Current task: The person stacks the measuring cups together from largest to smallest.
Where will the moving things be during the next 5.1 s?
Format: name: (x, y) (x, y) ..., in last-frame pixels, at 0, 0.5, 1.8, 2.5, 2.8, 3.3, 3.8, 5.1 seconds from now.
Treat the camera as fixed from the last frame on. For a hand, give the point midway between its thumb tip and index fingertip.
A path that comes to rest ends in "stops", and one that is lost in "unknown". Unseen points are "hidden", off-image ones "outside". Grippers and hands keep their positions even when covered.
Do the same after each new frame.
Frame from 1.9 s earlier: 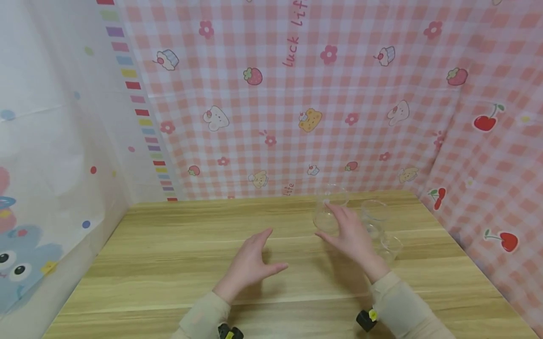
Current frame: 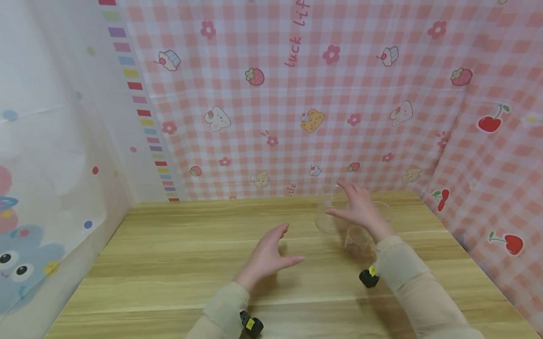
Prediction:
large clear measuring beaker: (331, 209) (331, 209) (330, 210) (317, 213) (311, 217) (301, 224) (295, 229) (281, 235)
left hand: (294, 236) (296, 234) (304, 228) (301, 214) (299, 212) (296, 214) (293, 216) (279, 222)
right hand: (328, 195) (328, 194) (327, 195) (318, 194) (314, 198) (303, 207) (294, 212) (292, 223)

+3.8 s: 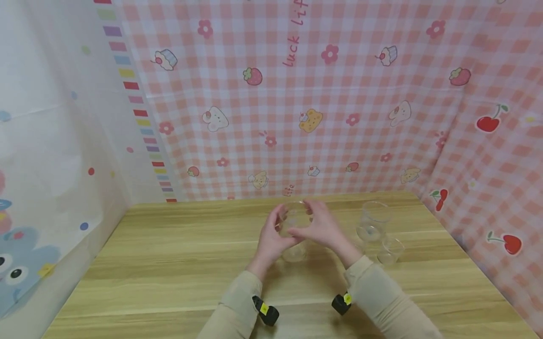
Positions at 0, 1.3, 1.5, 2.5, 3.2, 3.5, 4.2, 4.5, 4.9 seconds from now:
large clear measuring beaker: (294, 230) (280, 235) stops
left hand: (291, 216) (278, 223) (278, 224) (276, 227) stops
right hand: (293, 213) (291, 223) (288, 226) (285, 229) (287, 229) (291, 231) (301, 230) (306, 228) (316, 223)

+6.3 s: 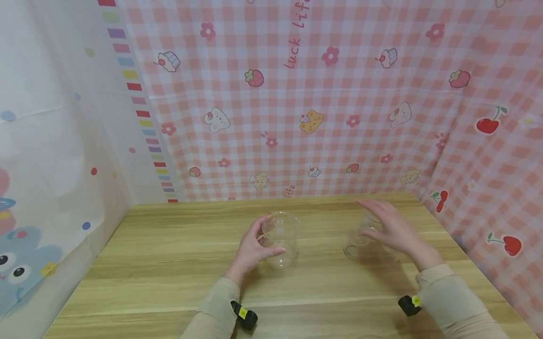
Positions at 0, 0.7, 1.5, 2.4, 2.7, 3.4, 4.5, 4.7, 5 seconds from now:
medium clear measuring beaker: (372, 222) (372, 222) (372, 222) (374, 223) (375, 222) (376, 218) (353, 196) (346, 195) (335, 195)
right hand: (354, 215) (365, 213) (365, 215) (364, 216) (365, 215) (367, 209) (346, 192) (340, 191) (330, 191)

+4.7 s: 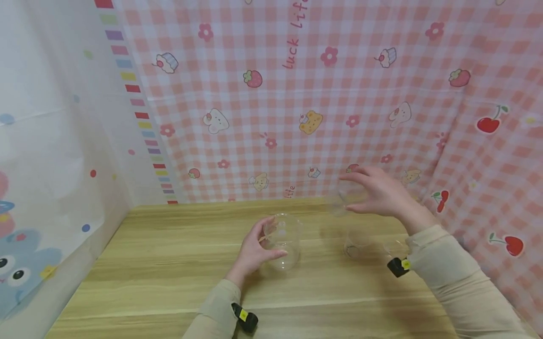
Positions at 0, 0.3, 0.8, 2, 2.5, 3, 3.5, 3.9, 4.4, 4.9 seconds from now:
medium clear measuring beaker: (345, 196) (334, 196) (314, 197) (292, 217) (288, 223) (285, 227) (282, 233) stops
right hand: (339, 192) (329, 192) (312, 194) (287, 211) (282, 215) (281, 219) (279, 225) (277, 227) (275, 227) (273, 229)

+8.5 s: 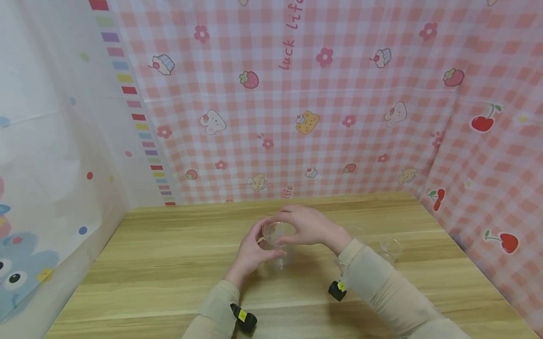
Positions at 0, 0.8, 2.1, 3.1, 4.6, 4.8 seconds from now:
right hand: (271, 229) (277, 224) (303, 219) (327, 225) (343, 239) (344, 239)

